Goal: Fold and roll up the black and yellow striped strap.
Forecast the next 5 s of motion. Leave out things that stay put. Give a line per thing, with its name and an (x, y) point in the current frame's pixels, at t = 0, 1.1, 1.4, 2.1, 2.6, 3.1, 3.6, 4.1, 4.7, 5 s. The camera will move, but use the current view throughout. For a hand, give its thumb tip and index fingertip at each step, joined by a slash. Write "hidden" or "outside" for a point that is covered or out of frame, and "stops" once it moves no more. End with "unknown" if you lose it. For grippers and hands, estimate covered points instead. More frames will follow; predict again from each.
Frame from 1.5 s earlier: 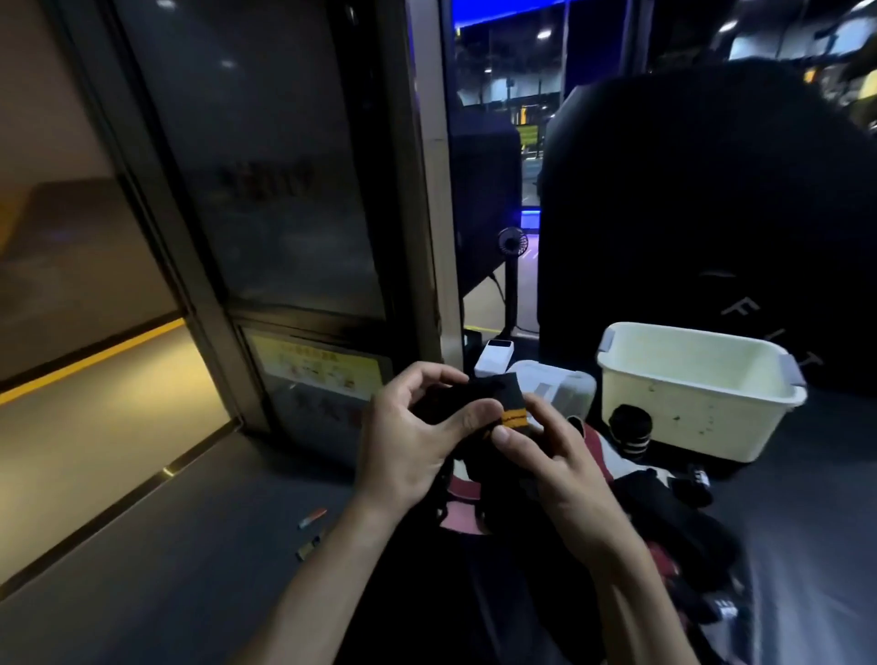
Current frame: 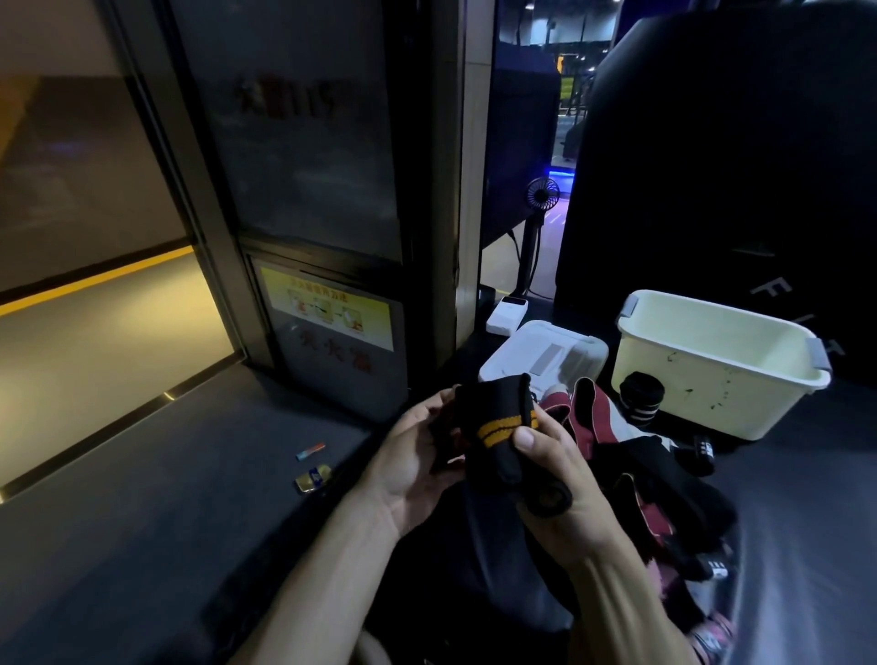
black and yellow striped strap: (496, 428) (498, 418) (510, 417) (495, 434) (495, 466) (490, 488) (482, 470) (490, 455) (461, 444) (457, 448)
left hand: (474, 401)/(488, 397) (474, 386)/(479, 382) (473, 386)/(484, 390) (465, 391)/(475, 400) (480, 411)/(479, 423) (481, 432)/(476, 440) (466, 423)/(470, 426) (483, 417)/(485, 409) (448, 427)/(469, 402) (447, 424)/(473, 399)
right hand: (506, 434)/(479, 410) (521, 419)/(487, 390) (537, 409)/(488, 407) (512, 406)/(487, 431) (492, 432)/(490, 469) (473, 464)/(471, 487) (486, 450)/(499, 467) (486, 431)/(480, 436) (525, 418)/(524, 416) (533, 421)/(533, 418)

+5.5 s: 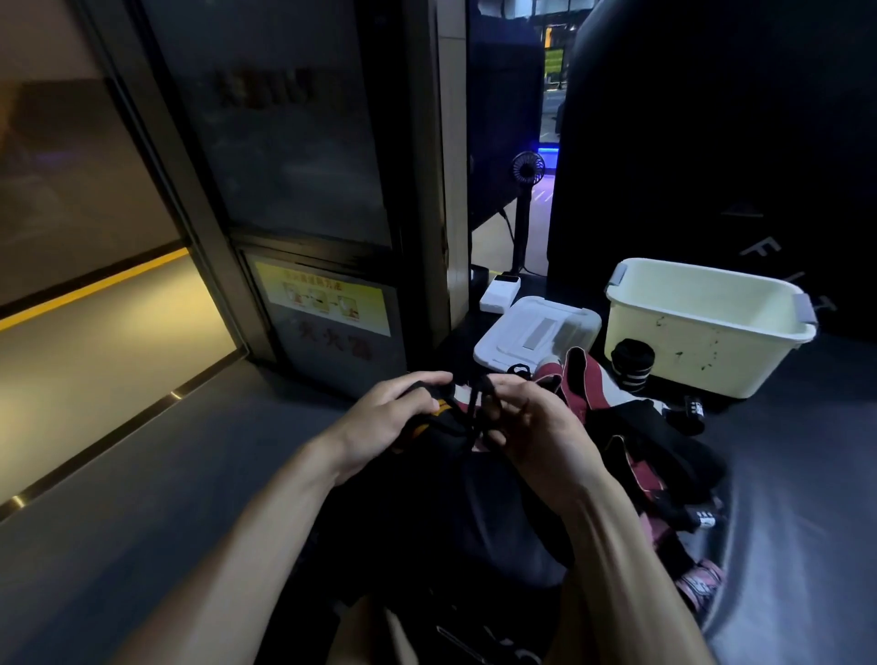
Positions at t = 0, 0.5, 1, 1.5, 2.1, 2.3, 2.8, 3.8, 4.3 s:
black and yellow striped strap: (441, 418) (434, 415) (429, 442) (480, 414) (490, 407) (498, 402) (488, 401) (500, 402) (480, 383)
left hand: (435, 402)/(460, 378) (450, 391)/(443, 384) (468, 389)/(453, 415) (481, 389)/(459, 382) (461, 379)/(461, 381) (451, 376)/(449, 381) (446, 368)/(449, 376) (465, 417)/(476, 426) (450, 385)/(466, 393)
right hand: (493, 396)/(476, 397) (461, 420)/(449, 403) (440, 422)/(443, 374) (474, 384)/(493, 376) (478, 385)/(495, 371) (489, 380)/(503, 373) (478, 399)/(481, 375) (509, 374)/(484, 385) (496, 371)/(491, 339)

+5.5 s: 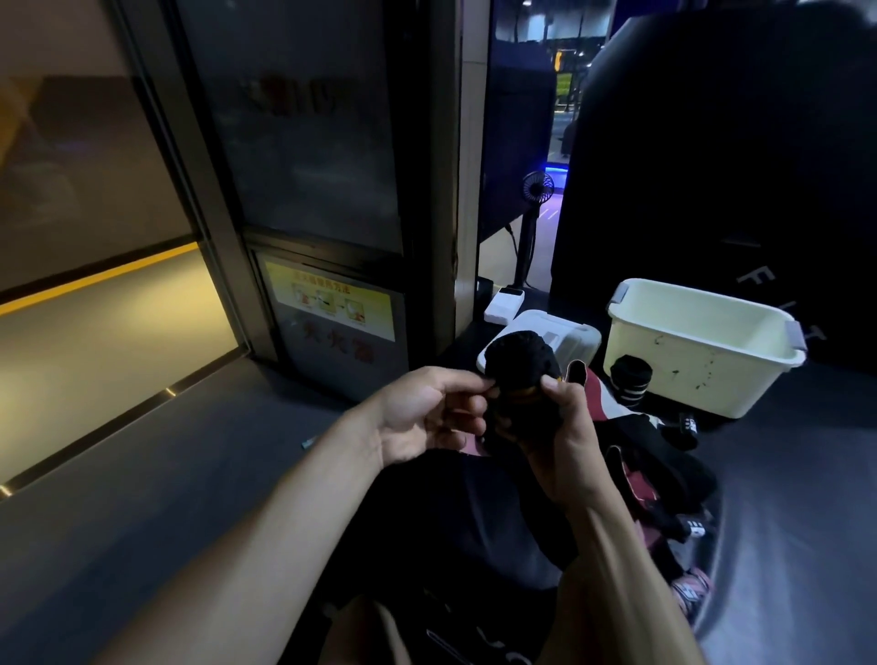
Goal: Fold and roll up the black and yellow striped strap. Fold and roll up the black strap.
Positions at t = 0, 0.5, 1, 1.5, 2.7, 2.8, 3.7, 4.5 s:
black and yellow striped strap: (522, 377) (577, 381) (722, 402) (686, 385) (677, 392) stops
black strap: (662, 457) (662, 457) (662, 457) (662, 457) (835, 405) (875, 415) outside outside
left hand: (492, 381)/(495, 394) (535, 376)/(541, 393) (628, 396)/(630, 406) (593, 411)/(601, 402) (713, 479)/(699, 461) (747, 476)/(734, 462) (747, 538)/(741, 513) (823, 390)/(814, 407)
right hand: (534, 374)/(494, 389) (598, 386)/(559, 379) (741, 397)/(731, 398) (679, 396)/(706, 374) (859, 398)/(838, 399) outside outside outside

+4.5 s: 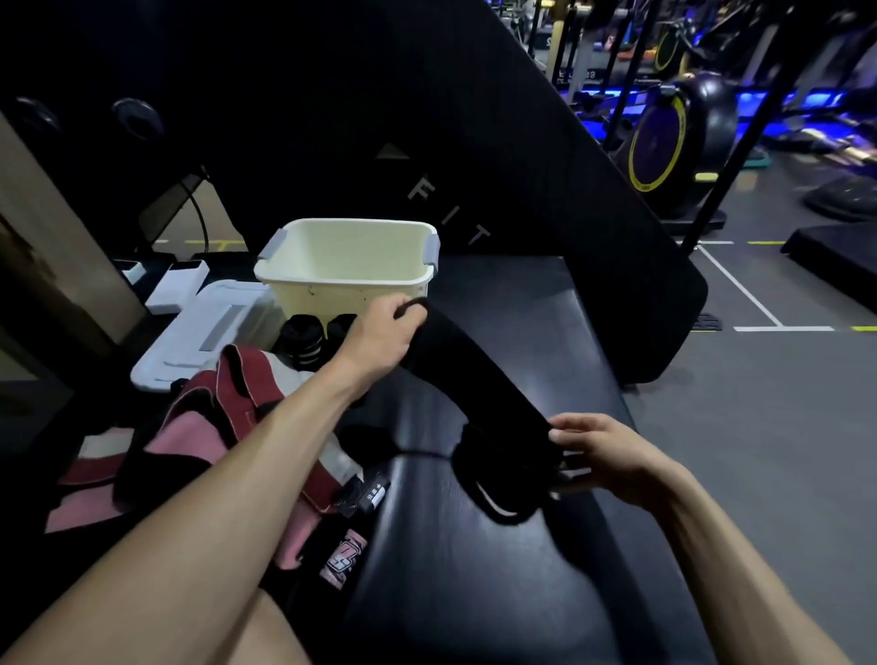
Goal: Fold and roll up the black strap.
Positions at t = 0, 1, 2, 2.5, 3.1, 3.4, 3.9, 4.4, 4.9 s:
black strap: (496, 400) (494, 422) (493, 444) (492, 442) (493, 441) (491, 434) (480, 429) (492, 414) (492, 414)
black strap: (171, 483) (171, 483) (171, 483) (171, 483) (171, 483) (171, 483) (171, 483) (171, 483) (235, 437)
left hand: (418, 313)/(413, 333) (499, 373)/(491, 352) (502, 442)/(501, 410) (494, 469)/(499, 425) (493, 512)/(501, 476) (486, 507)/(497, 463) (309, 453)/(323, 432) (188, 565)/(207, 470) (150, 472)/(170, 441)
right hand: (547, 436)/(536, 440) (519, 450)/(511, 427) (500, 514)/(495, 453) (496, 559)/(492, 483) (493, 608)/(478, 554) (496, 612)/(487, 597) (476, 537)/(511, 551) (236, 524)/(248, 500) (215, 427)/(215, 427)

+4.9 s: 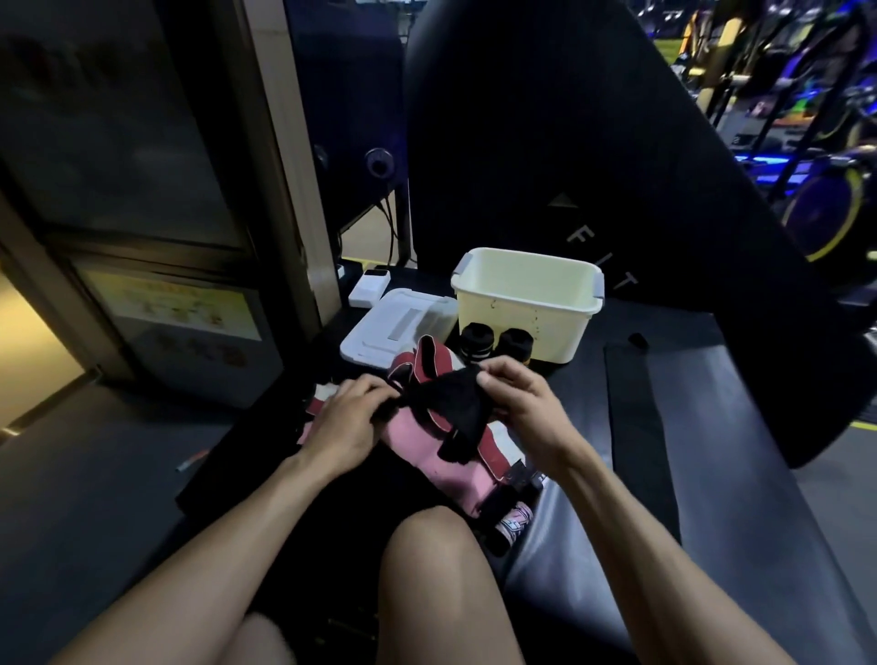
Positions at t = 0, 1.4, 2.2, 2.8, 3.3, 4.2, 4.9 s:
black strap: (445, 402) (639, 410) (640, 430) (627, 443) (633, 442) (648, 450) (649, 466)
left hand: (382, 414)/(397, 395) (656, 298)/(656, 289) (642, 431)/(625, 420) (624, 434)/(611, 440) (621, 438)/(613, 444) (630, 578)/(622, 560) (610, 597)/(624, 586)
right hand: (470, 382)/(470, 382) (667, 481)/(669, 492) (677, 328)/(671, 325) (648, 362)/(647, 356) (636, 388)/(654, 391) (666, 567)/(664, 550) (664, 602)/(677, 599)

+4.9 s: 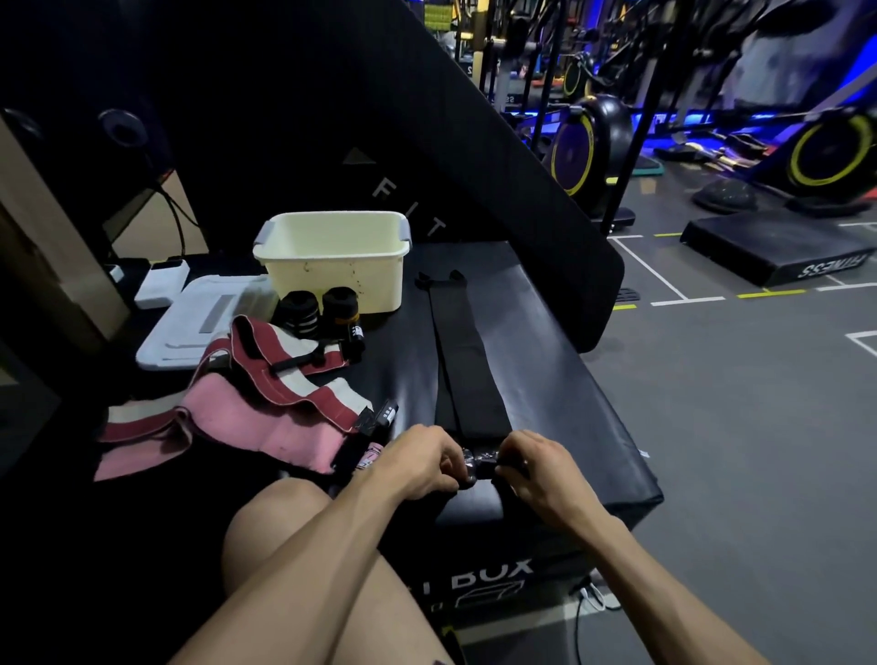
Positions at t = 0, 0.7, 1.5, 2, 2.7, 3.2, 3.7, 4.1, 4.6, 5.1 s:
left hand: (459, 487)/(467, 473) (466, 478)/(471, 468) (472, 447)/(475, 439) (474, 438)/(473, 434) (478, 435)/(476, 429) (469, 377)/(453, 412) (463, 405)/(458, 396) (461, 388)/(450, 398) (467, 392)/(480, 351) (458, 372)/(455, 344)
right hand: (498, 472)/(506, 465) (476, 429)/(479, 422) (477, 442)/(469, 436) (488, 440)/(471, 432) (487, 440)/(484, 431) (503, 454)/(502, 447) (503, 475)/(502, 468) (505, 469)/(502, 462) (503, 466)/(502, 461) (501, 460)/(501, 457)

